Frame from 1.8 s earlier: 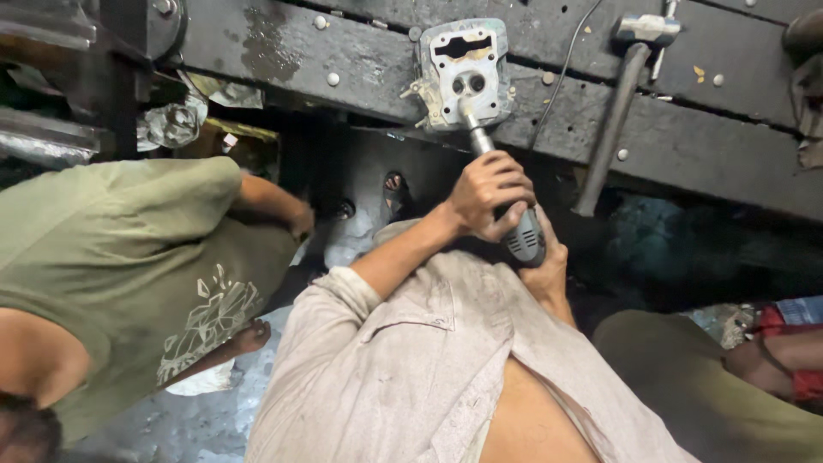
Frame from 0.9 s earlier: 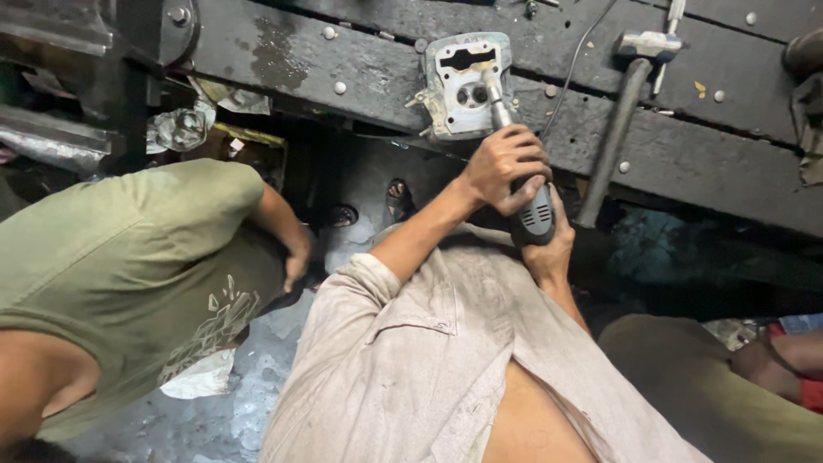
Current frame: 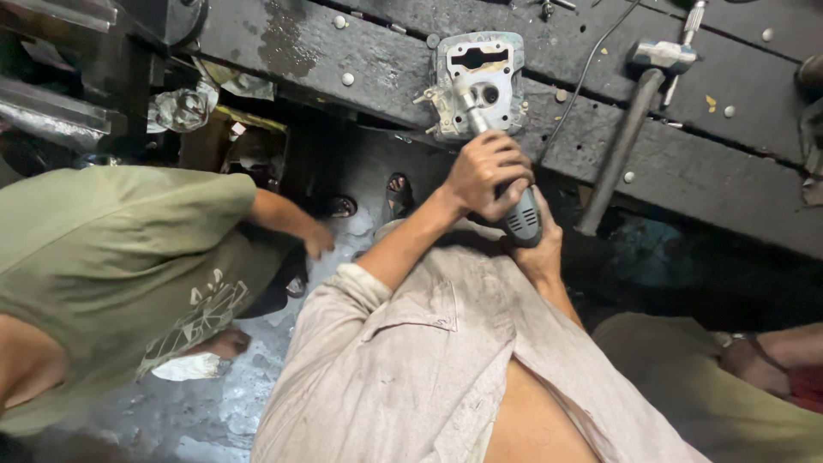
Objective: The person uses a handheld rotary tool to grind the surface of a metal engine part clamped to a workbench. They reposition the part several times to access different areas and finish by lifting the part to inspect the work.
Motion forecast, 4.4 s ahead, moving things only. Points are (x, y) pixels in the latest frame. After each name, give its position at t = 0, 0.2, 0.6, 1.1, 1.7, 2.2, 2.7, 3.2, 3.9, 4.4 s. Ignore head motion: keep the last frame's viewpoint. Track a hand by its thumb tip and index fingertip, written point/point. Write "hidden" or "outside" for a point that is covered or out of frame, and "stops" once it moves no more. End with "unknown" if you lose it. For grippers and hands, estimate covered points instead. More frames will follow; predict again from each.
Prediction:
grey corded rotary drill: (504, 179) (516, 177) (494, 187) (497, 200) (498, 201) (489, 204) (508, 204) (493, 218) (503, 214) (517, 202)
left hand: (522, 183)/(527, 177) (528, 182)/(531, 175) (510, 191)/(512, 188) (511, 208)/(513, 202) (505, 209)/(510, 205) (505, 211)/(510, 206) (519, 215)/(524, 211) (517, 216)/(522, 211) (525, 215)/(530, 210) (530, 215)/(534, 211)
right hand: (503, 233)/(533, 181) (509, 225)/(539, 179) (500, 237)/(520, 189) (503, 245)/(523, 200) (492, 254)/(523, 207) (485, 258)/(518, 208) (496, 256)/(534, 213) (485, 266)/(523, 217) (492, 260)/(532, 214) (505, 250)/(542, 211)

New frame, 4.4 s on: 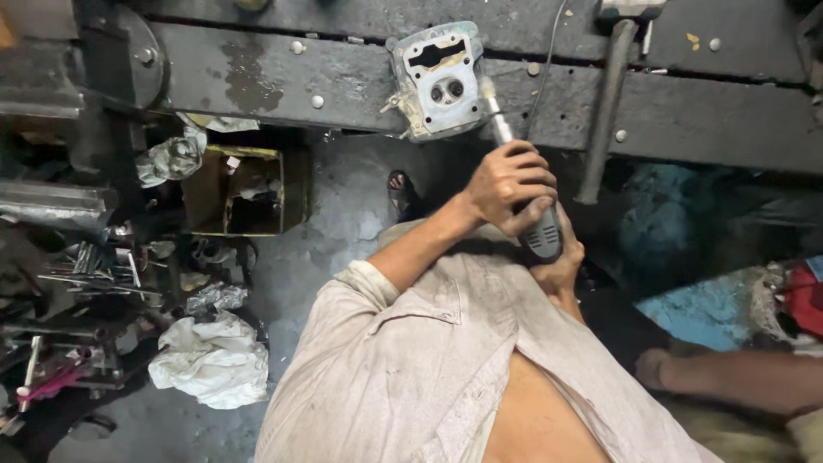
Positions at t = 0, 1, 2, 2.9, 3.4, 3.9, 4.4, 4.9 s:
grey corded rotary drill: (526, 190) (519, 169) (498, 174) (489, 173) (508, 173) (508, 176) (496, 177) (505, 200)
left hand: (540, 203)/(544, 198) (539, 169)/(539, 167) (514, 175)/(519, 170) (508, 169)/(512, 166) (524, 173)/(525, 171) (526, 175)/(528, 172) (517, 176)/(516, 173) (521, 202)/(524, 200)
right hand: (519, 240)/(553, 197) (515, 214)/(547, 170) (502, 220)/(526, 169) (501, 217)/(519, 169) (508, 219)/(532, 173) (511, 222)/(535, 174) (500, 224)/(525, 175) (517, 249)/(533, 196)

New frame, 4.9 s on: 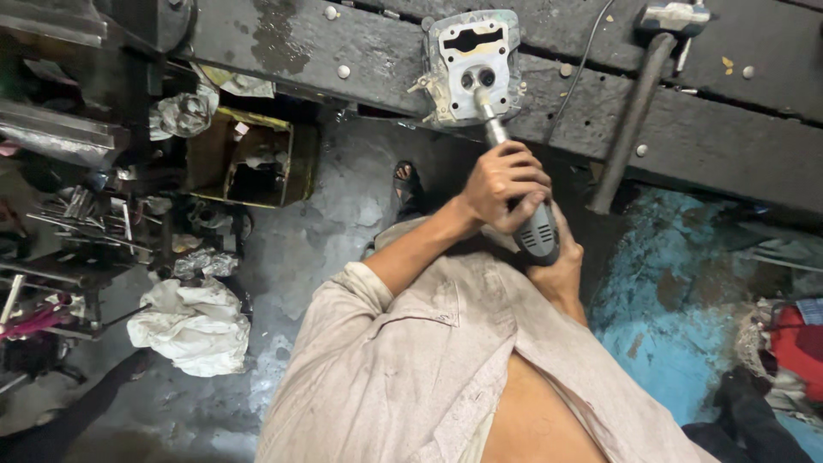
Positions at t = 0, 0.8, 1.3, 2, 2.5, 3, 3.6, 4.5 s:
grey corded rotary drill: (519, 195) (508, 207) (563, 208) (543, 190) (517, 183) (518, 183) (517, 186) (506, 188)
left hand: (537, 199)/(540, 197) (524, 203)/(532, 203) (514, 100)/(510, 68) (455, 48)/outside (490, 30)/outside (491, 25)/outside (497, 45)/(476, 4) (498, 44)/(469, 6)
right hand: (526, 247)/(548, 194) (501, 260)/(538, 204) (551, 277)/(588, 242) (538, 256)/(574, 208) (514, 248)/(549, 192) (509, 247)/(549, 192) (514, 258)/(548, 190) (515, 261)/(542, 189)

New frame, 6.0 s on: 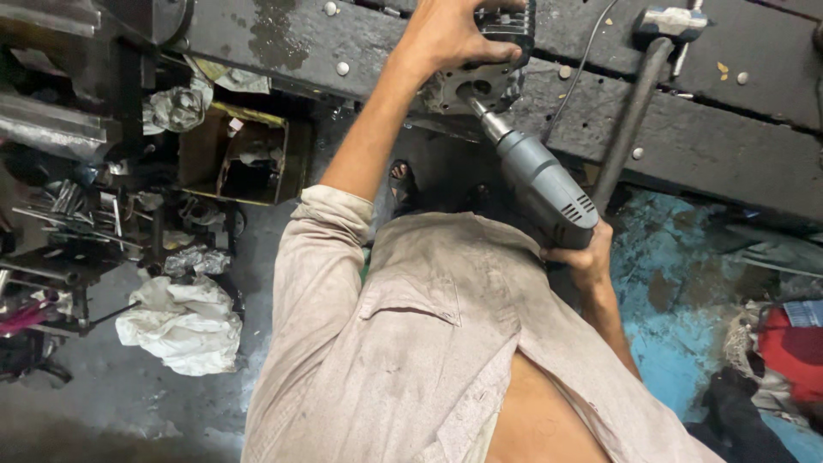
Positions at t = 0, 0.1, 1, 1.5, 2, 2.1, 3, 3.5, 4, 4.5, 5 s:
grey corded rotary drill: (540, 176) (540, 175) (532, 171) (516, 170) (558, 185) (562, 171) (544, 167) (551, 165) (563, 167) (557, 181) (536, 156)
metal engine cylinder head: (482, 58) (483, 58) (478, 50) (476, 52) (456, 70) (459, 71) (483, 78) stops
left hand: (515, 52)/outside (514, 52)/outside (515, 36)/(482, 1) (516, 26)/(477, 17) (437, 26)/(420, 3) (436, 39)/(411, 11) (564, 227)/(590, 169) (577, 225)/(587, 167) (591, 224)/(601, 165) (575, 240)/(594, 183) (559, 218)/(573, 162)
right hand: (547, 252)/(556, 215) (548, 254)/(555, 215) (528, 246)/(564, 186) (512, 244)/(552, 178) (551, 255)/(585, 200) (557, 247)/(589, 197) (551, 238)/(578, 182) (559, 236)/(586, 180) (573, 240)/(596, 183) (562, 242)/(589, 194) (532, 230)/(561, 175)

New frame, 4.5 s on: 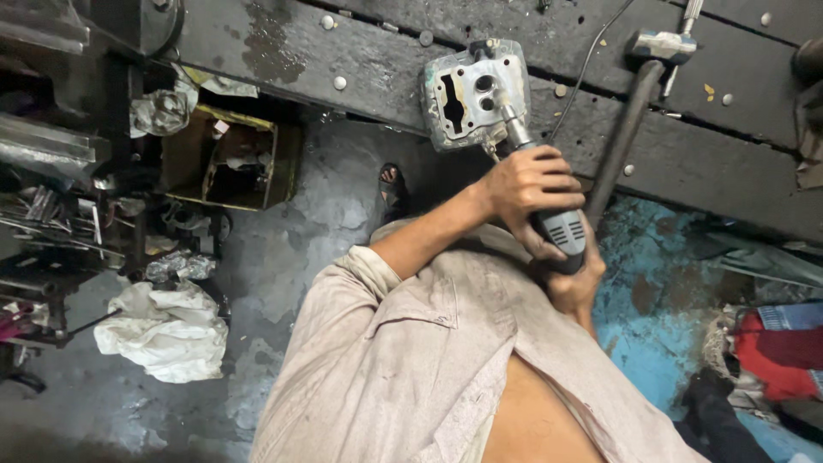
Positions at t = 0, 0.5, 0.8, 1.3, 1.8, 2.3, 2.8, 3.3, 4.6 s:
grey corded rotary drill: (543, 193) (523, 168) (518, 199) (546, 165) (526, 211) (525, 150) (542, 216) (539, 154) (519, 200)
left hand: (560, 250)/(578, 195) (545, 229)/(558, 175) (542, 257)/(552, 203) (563, 232)/(581, 176) (549, 263)/(558, 209) (552, 212)/(559, 155) (560, 275)/(574, 223) (559, 219)/(573, 165) (544, 261)/(552, 208)
right hand: (547, 251)/(573, 205) (518, 240)/(547, 186) (529, 257)/(548, 210) (538, 235)/(562, 193) (537, 264)/(555, 216) (525, 223)/(544, 180) (548, 270)/(565, 229) (534, 226)/(550, 191) (532, 252)/(549, 211)

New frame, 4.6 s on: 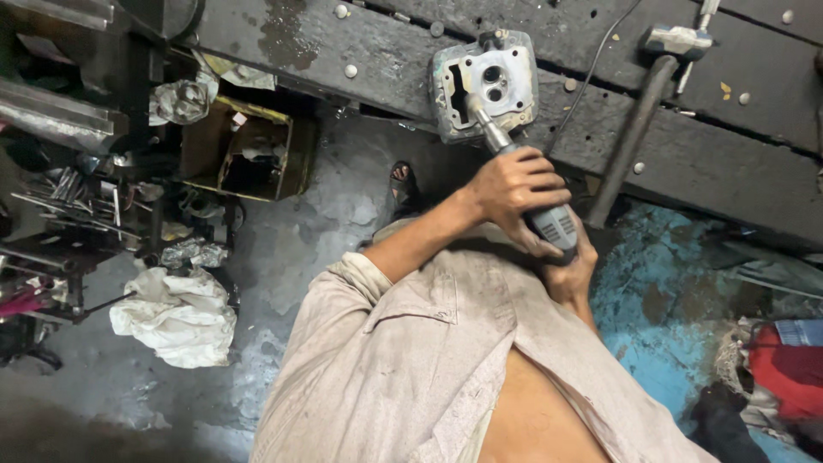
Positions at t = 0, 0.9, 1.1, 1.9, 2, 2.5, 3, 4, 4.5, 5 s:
grey corded rotary drill: (531, 190) (530, 165) (526, 160) (530, 206) (537, 210) (563, 190) (560, 182) (572, 186) (558, 158) (558, 166)
left hand: (554, 251)/(564, 197) (557, 222)/(561, 169) (556, 218)/(558, 165) (559, 261)/(562, 204) (564, 266)/(571, 209) (588, 251)/(600, 196) (593, 245)/(597, 188) (606, 249)/(606, 193) (590, 223)/(593, 167) (575, 227)/(593, 175)
right hand: (541, 244)/(560, 204) (529, 233)/(543, 197) (525, 228)/(540, 196) (544, 263)/(553, 217) (548, 263)/(558, 222) (560, 261)/(582, 225) (568, 259)/(582, 220) (573, 261)/(578, 239) (565, 231)/(572, 203) (544, 235)/(562, 206)

